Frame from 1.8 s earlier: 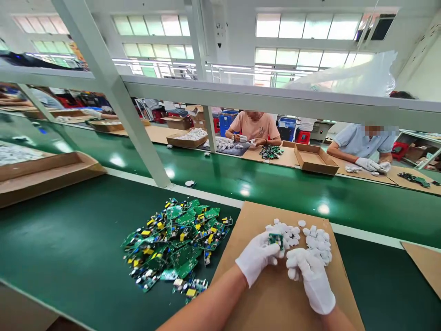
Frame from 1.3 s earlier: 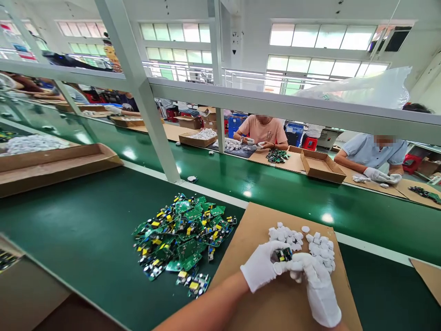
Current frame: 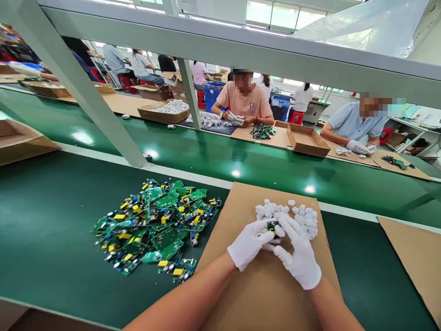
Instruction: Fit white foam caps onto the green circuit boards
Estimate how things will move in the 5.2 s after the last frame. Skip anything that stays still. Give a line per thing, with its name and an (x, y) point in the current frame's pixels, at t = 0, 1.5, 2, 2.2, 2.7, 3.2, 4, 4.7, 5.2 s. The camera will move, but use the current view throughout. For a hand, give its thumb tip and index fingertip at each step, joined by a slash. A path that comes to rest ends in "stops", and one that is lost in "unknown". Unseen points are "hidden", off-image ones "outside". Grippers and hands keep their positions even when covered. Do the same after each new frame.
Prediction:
green circuit board: (273, 227) (281, 232) (280, 240) (280, 239) (278, 229) (282, 235) (287, 233) (291, 233) (268, 184)
white foam cap: (280, 231) (282, 240) (281, 238) (281, 238) (280, 237) hidden hidden hidden hidden
left hand: (278, 234)/(284, 225) (279, 232)/(285, 230) (277, 236)/(282, 232) (277, 236)/(280, 236) (283, 233)/(285, 235) (287, 248)/(290, 231) (279, 231)/(288, 233) (284, 245)/(284, 239) (269, 193)/(264, 188)
right hand: (276, 240)/(277, 221) (277, 238)/(270, 222) (279, 235)/(272, 222) (277, 237)/(273, 221) (282, 230)/(274, 217) (276, 233)/(270, 230) (276, 237)/(271, 228) (279, 235)/(271, 234) (282, 232)/(279, 216)

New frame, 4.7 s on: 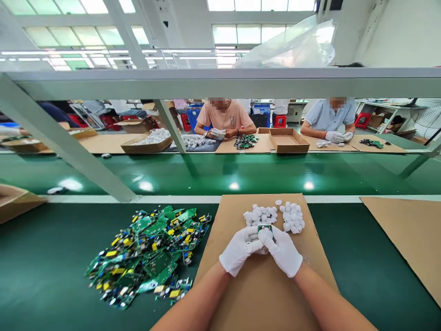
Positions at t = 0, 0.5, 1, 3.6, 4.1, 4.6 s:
green circuit board: (265, 230) (246, 190) hidden (151, 191) stops
left hand: (266, 242)/(269, 237) (248, 198)/(246, 195) unknown
right hand: (261, 235)/(256, 236) (269, 231)/(265, 217) (266, 241)/(262, 228) (282, 218)/(277, 219) (288, 287)/(281, 256) (283, 302)/(276, 256)

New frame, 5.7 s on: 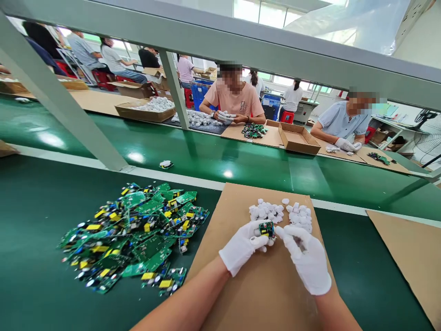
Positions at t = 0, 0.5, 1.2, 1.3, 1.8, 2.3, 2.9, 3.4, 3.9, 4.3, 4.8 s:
green circuit board: (267, 229) (270, 231) (271, 230) (272, 230) (275, 230) (275, 236) (280, 241) (281, 238) (280, 237) (285, 241) (276, 238)
left hand: (273, 240)/(276, 229) (276, 242)/(278, 226) (278, 236)/(276, 241) (278, 236)/(279, 240) (274, 234)/(279, 240) (279, 240)/(278, 245) (274, 243)/(279, 238) (277, 245)/(283, 237) (281, 242)/(282, 249) (276, 235)/(282, 244) (284, 247)/(282, 248)
right hand: (284, 235)/(283, 231) (277, 242)/(273, 234) (271, 246)/(273, 222) (271, 244)/(277, 217) (275, 242)/(269, 233) (268, 246)/(269, 221) (277, 236)/(271, 223) (275, 239)/(274, 220) (277, 236)/(267, 226) stops

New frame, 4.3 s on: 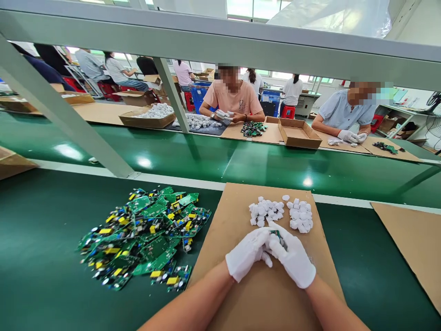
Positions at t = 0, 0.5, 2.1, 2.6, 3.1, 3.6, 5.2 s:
green circuit board: (278, 238) (263, 239) hidden (149, 173) stops
left hand: (273, 232)/(281, 241) (281, 244)/(281, 244) (244, 176)/(239, 171) (209, 204)/(208, 192) (213, 196)/(211, 192) (208, 196)/(206, 192) (253, 214)/(266, 214)
right hand: (272, 238)/(268, 221) (273, 235)/(267, 221) (275, 230)/(272, 219) unknown

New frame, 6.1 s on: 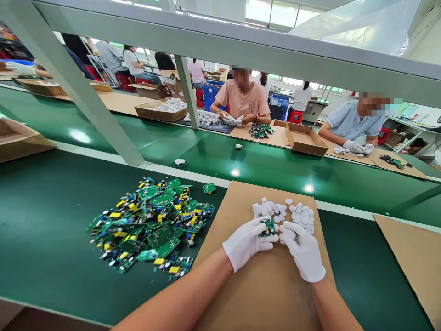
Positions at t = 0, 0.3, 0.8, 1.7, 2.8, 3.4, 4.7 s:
green circuit board: (267, 227) (267, 225) (269, 228) (271, 231) (269, 231) (273, 229) (276, 235)
white foam cap: (283, 231) (284, 236) (285, 232) (279, 232) (273, 236) (276, 235) hidden
left hand: (269, 225)/(273, 221) (270, 226)/(271, 221) (272, 230)/(274, 221) (278, 241)/(279, 221) (280, 237)/(278, 240) (277, 233)/(282, 236) (284, 241)/(286, 241)
right hand: (284, 234)/(282, 226) (286, 235)/(281, 233) (291, 229)/(287, 218) (283, 237)/(283, 232) (273, 244)/(268, 231) (274, 237)/(276, 219) (280, 235)/(272, 223)

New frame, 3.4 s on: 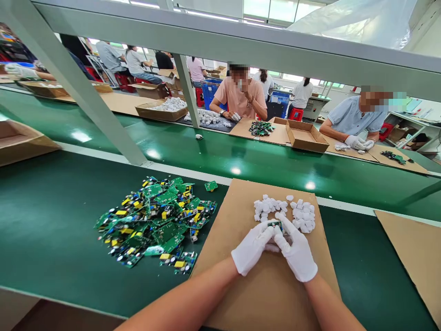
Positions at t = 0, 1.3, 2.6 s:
left hand: (278, 227)/(283, 231) (285, 235)/(287, 235) (278, 230)/(283, 227)
right hand: (275, 232)/(277, 215) (281, 230)/(274, 219) (285, 229)/(273, 222)

